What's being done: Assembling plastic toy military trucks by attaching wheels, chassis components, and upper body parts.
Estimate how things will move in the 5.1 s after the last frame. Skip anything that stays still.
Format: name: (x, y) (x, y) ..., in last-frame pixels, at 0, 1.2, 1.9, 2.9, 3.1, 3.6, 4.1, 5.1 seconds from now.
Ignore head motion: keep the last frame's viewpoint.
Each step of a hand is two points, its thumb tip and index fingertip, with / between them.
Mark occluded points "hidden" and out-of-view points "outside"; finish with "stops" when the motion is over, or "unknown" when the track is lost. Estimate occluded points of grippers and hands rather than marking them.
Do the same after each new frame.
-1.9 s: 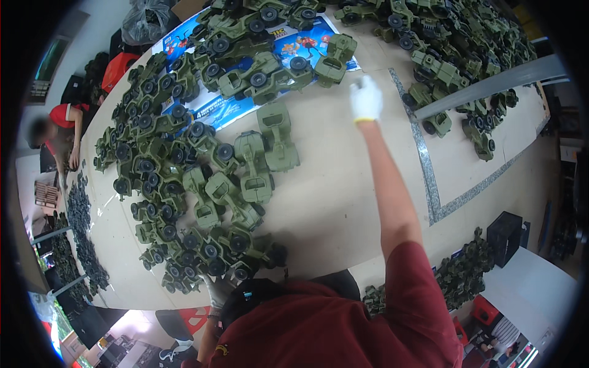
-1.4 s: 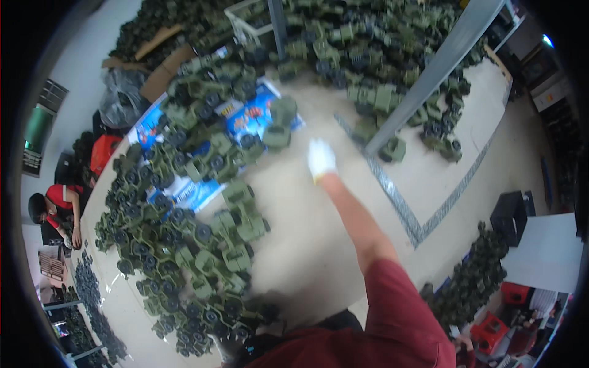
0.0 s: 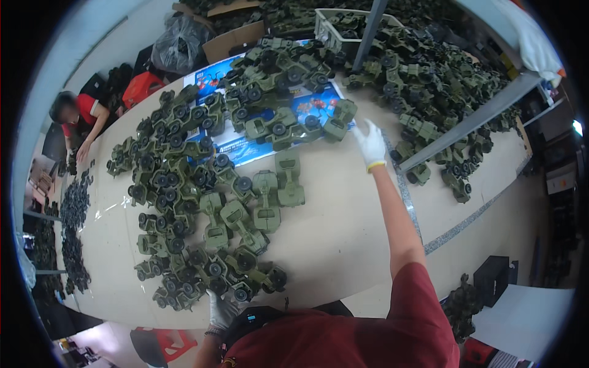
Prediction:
green toy truck: (340, 120) (281, 168) (222, 193) hidden hidden hidden hidden hidden
green toy truck: (289, 178) (263, 245) (223, 300) (223, 300) (223, 300) (190, 293) (125, 253) (137, 250)
green toy truck: (266, 200) (229, 248) (147, 252) (147, 252) (147, 252) (147, 252) hidden hidden
green toy truck: (260, 271) (260, 271) (260, 271) (262, 310) (280, 304) (206, 289) (145, 235) (145, 235)
green toy truck: hidden (179, 300) (179, 300) (149, 301) (145, 294) (150, 291) (150, 291) (136, 281)
green toy truck: hidden (167, 284) (167, 284) (167, 284) (161, 278) (148, 274) hidden hidden
green toy truck: hidden hidden (183, 165) (183, 165) (183, 165) (183, 165) (183, 165) (171, 204)
green toy truck: hidden hidden hidden (152, 166) (152, 166) (152, 166) (152, 166) (139, 176)
left hand: (207, 287)/(231, 278) (170, 274)/(184, 265) (126, 248)/(136, 253) (167, 309)/(142, 306) (172, 298)/(140, 295) (214, 329)/(183, 304) (141, 254)/(120, 253) (134, 289)/(130, 297)
right hand: (352, 129)/(367, 119) (274, 157)/(273, 139) (218, 183)/(221, 166) (273, 315)/(251, 305) (290, 308)/(273, 295) (211, 301)/(199, 280) (135, 219)/(135, 202) (151, 176)/(148, 156)

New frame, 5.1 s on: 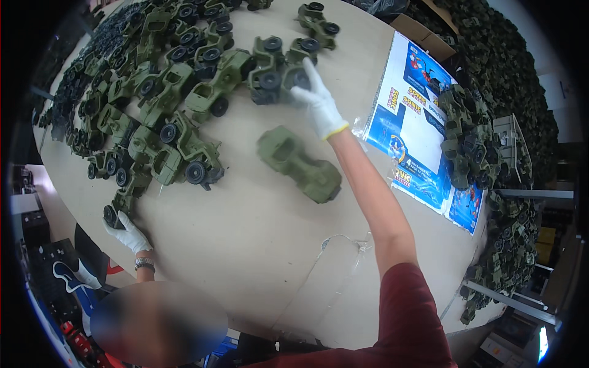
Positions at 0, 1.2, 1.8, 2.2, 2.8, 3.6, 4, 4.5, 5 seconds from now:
green toy truck: hidden hidden (89, 73) (89, 73) (89, 73) (89, 73) (89, 73) (89, 73) (99, 66)
left hand: (119, 211)/(105, 215) (131, 203)/(114, 180) (87, 214)/(90, 204) (81, 192)/(85, 186) (46, 227)/(52, 186) (40, 153)/(42, 149) (45, 171)/(46, 166) (53, 176)/(52, 169) (51, 167)/(46, 158)
right hand: (291, 90)/(302, 58) (181, 243)/(179, 217) (173, 260)/(171, 234) (115, 241)/(121, 218) unknown

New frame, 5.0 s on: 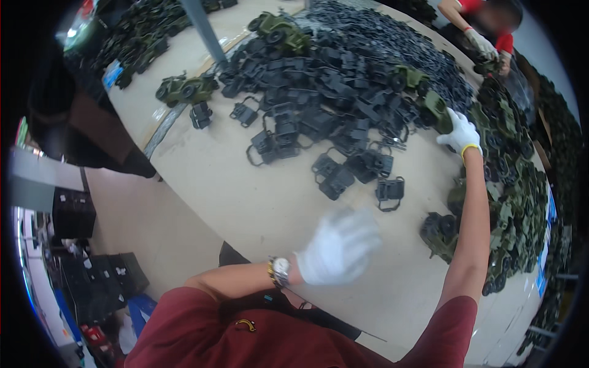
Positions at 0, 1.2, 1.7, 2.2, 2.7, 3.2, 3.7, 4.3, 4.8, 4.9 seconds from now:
green toy truck: (434, 109) (289, 303) (277, 266) (296, 262) (281, 289) (279, 312) (299, 311) (383, 231) (459, 151) (473, 130)
dark gray plastic seat piece: (390, 192) (390, 192) (395, 195) (384, 267) (305, 342) (303, 354) (328, 344) (403, 238) hidden hidden
left hand: (358, 251)/(373, 237) (283, 308)/(304, 305) (274, 273)/(292, 266) (300, 271)/(312, 256) (295, 311)/(301, 289) (297, 336)/(303, 314) (317, 292)/(341, 306) (334, 256)/(357, 261) (213, 155)/(202, 143) (197, 135)/(181, 125)
right hand: (444, 138)/(451, 107) (379, 272)/(383, 265) (377, 194)/(400, 170) (375, 267)/(398, 256) (306, 332)/(315, 327) (300, 345)/(315, 336) (281, 340)/(314, 337) (418, 223)/(430, 205) (488, 124)/(495, 116) (490, 110)/(504, 102)

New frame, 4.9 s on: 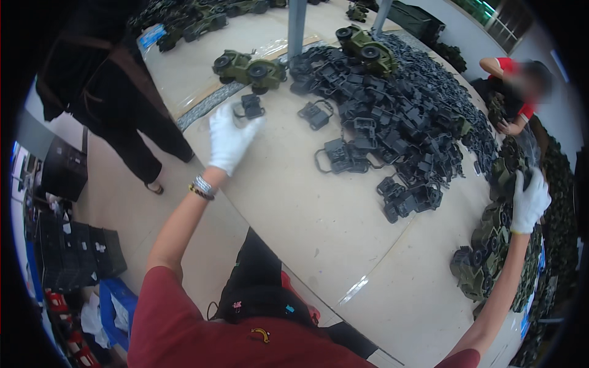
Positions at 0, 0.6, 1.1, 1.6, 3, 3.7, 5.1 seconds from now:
green toy truck with gray gun: (365, 49) (363, 46) (318, 113) (282, 162) (239, 233) (248, 240) (223, 118)
green toy truck with gray rear: (463, 126) (463, 126) (463, 126) (450, 116) (427, 272) stops
dark gray plastic seat piece: (250, 107) (309, 177) stops
left hand: (257, 122)/(240, 105) (310, 200)/(311, 159) (271, 88)/(325, 85) (257, 145)/(280, 134) (222, 225)/(263, 212) (233, 237)/(271, 223) (220, 107)/(229, 100)
right hand: (521, 171)/(532, 166) (366, 65)/(387, 52) (363, 155)/(355, 131) (440, 111)/(458, 101) (396, 310)/(403, 314) (336, 294)/(341, 291) (262, 32)/(265, 29)

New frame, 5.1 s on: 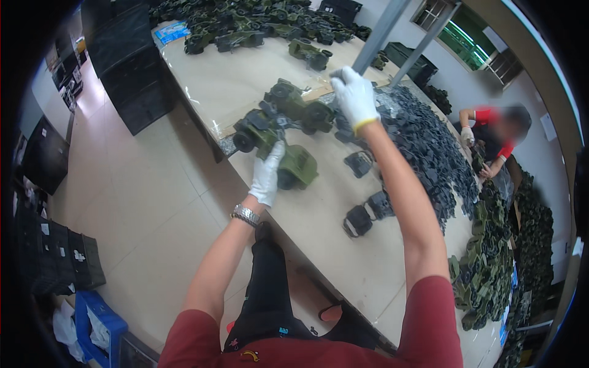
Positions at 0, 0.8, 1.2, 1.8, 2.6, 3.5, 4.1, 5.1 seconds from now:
green toy truck with gray gun: (276, 152) (283, 152) (275, 157) (275, 150) (281, 246) (323, 250) (320, 246) (357, 290)
green toy truck with gray gun: (310, 54) (306, 54) (313, 56) (415, 289) (409, 276) stops
dark gray plastic seat piece: (357, 221) (357, 221) (357, 221) (357, 221) (364, 225) (362, 229) (361, 231) (380, 326)
left hand: (281, 141)/(283, 135) (297, 158)/(290, 147) (286, 157)/(284, 147) (279, 140)/(279, 134) (275, 240)/(293, 221) (321, 245)/(333, 227) (314, 239)/(332, 229) (364, 299)/(363, 277)
right hand: (334, 79)/(334, 75) (318, 58)/(318, 57) (329, 37)/(331, 35) (442, 268)/(438, 269) (362, 232)/(361, 209) (402, 285)/(398, 280) (360, 242)/(361, 222) (351, 345)/(390, 297)

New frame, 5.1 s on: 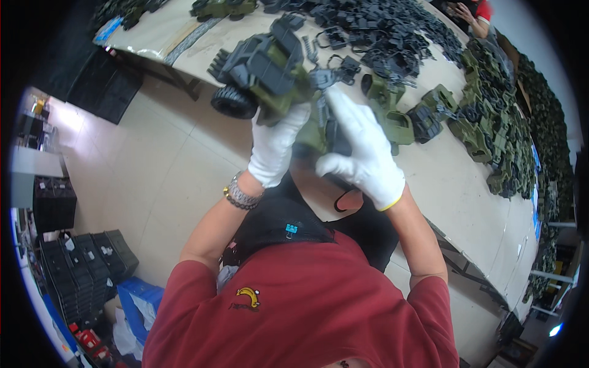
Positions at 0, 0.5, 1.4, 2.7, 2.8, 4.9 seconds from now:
green toy truck with gray gun: (283, 92) (314, 130) hidden hidden hidden hidden
green toy truck with gray gun: (388, 110) (388, 110) (388, 110) (284, 99) (286, 99) hidden
dark gray plastic seat piece: (346, 69) (346, 69) (346, 69) (358, 112) (355, 117) hidden
left hand: (304, 107)/(297, 86) (292, 103)/(337, 107) outside (299, 96)/(296, 86) (302, 98)/(299, 88) unknown
right hand: (312, 174)/(329, 89) (309, 201)/(364, 120) (390, 139)/(417, 119) (350, 131)/(352, 97) (349, 142)/(350, 103) (450, 106)/(443, 75)

